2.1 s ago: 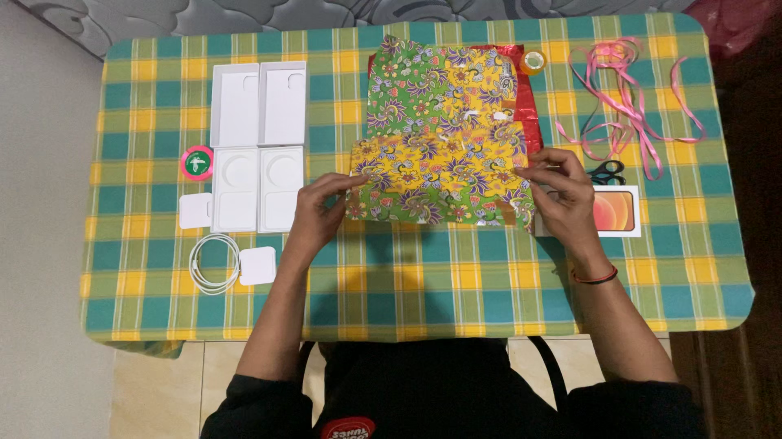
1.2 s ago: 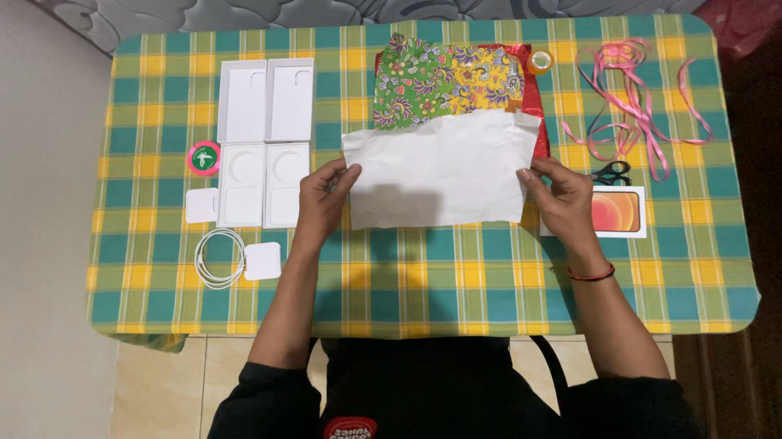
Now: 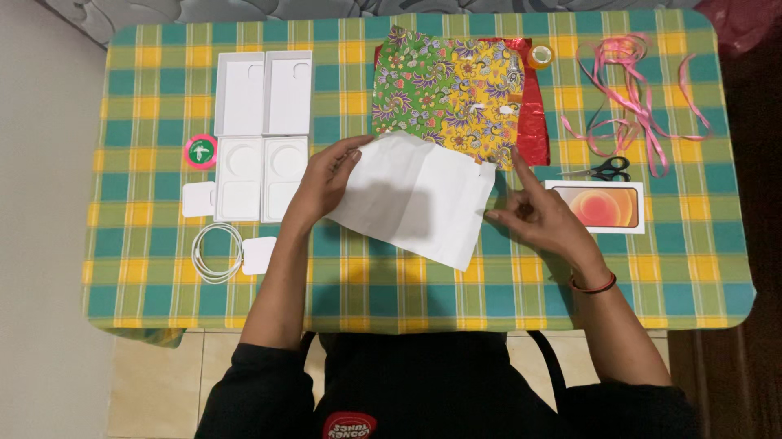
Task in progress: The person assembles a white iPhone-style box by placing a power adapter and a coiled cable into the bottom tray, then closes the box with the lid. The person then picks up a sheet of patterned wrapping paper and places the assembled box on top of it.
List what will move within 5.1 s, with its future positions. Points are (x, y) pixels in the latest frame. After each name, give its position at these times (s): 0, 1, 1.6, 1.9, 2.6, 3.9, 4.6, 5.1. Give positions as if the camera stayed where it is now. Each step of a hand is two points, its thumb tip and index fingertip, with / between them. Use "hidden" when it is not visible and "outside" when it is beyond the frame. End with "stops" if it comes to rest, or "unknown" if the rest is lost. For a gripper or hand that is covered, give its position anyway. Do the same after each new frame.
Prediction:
yellow floral wrapping sheet with white back: (415, 198) (419, 233) (422, 239) (425, 238) (434, 231) stops
left hand: (360, 153)/(370, 138) (387, 170)/(403, 158) (397, 170)/(419, 162) (411, 169)/(428, 156) (365, 214)/(380, 188) (431, 238)/(430, 199) (412, 233)/(401, 194) (401, 233)/(385, 195)
right hand: (495, 219)/(516, 149) (493, 176)/(492, 147) (489, 168)/(489, 142) (486, 176)/(485, 147) (477, 240)/(487, 208) (440, 238)/(449, 201) (463, 228)/(477, 194) (464, 226)/(476, 193)

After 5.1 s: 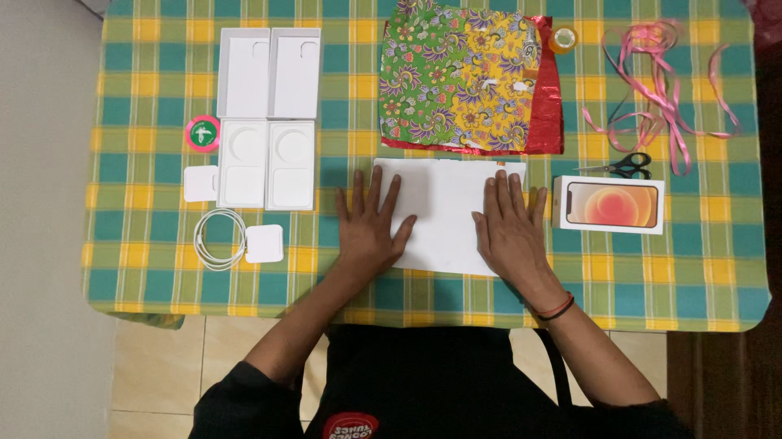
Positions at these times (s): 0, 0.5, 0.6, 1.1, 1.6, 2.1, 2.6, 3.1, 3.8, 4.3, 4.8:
closed iPhone box with red phone picture: (611, 205) (611, 205) (611, 205) (611, 205) (611, 205) (611, 205) (612, 208) (598, 215) (599, 223) (607, 220) (592, 197)
left hand: (411, 219)/(395, 177) (404, 225)/(388, 171) (403, 223)/(390, 173) (413, 221)/(392, 176) (415, 223)/(393, 177) (425, 222)/(422, 183) (427, 223)/(424, 184) (429, 222)/(426, 184) (545, 253)/(549, 220) (564, 230)/(561, 192) (534, 207)/(531, 174)
right hand: (478, 214)/(492, 179) (388, 213)/(398, 166) (390, 213)/(400, 166) (449, 202)/(463, 162) (479, 202)/(506, 165) (489, 211)/(508, 168) (606, 239)/(646, 180) (604, 259)/(631, 193) (610, 264)/(632, 206) (612, 260)/(636, 200) (602, 239)/(664, 178)

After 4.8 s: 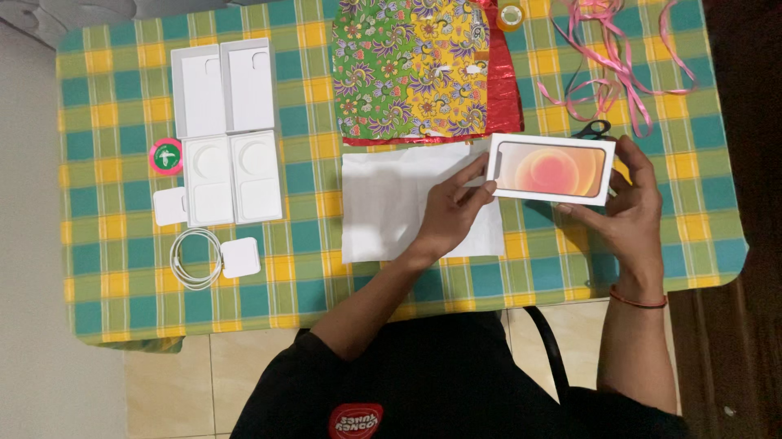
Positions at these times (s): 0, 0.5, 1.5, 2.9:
closed iPhone box with red phone picture: (550, 169) (478, 167) (421, 171) (413, 178)
left hand: (492, 187)/(487, 155) (422, 184)/(418, 154) (374, 197)/(365, 166) (370, 165)/(363, 142)
right hand: (561, 210)/(613, 141) (514, 207)/(541, 140) (455, 203)/(476, 136) (421, 241)/(451, 180)

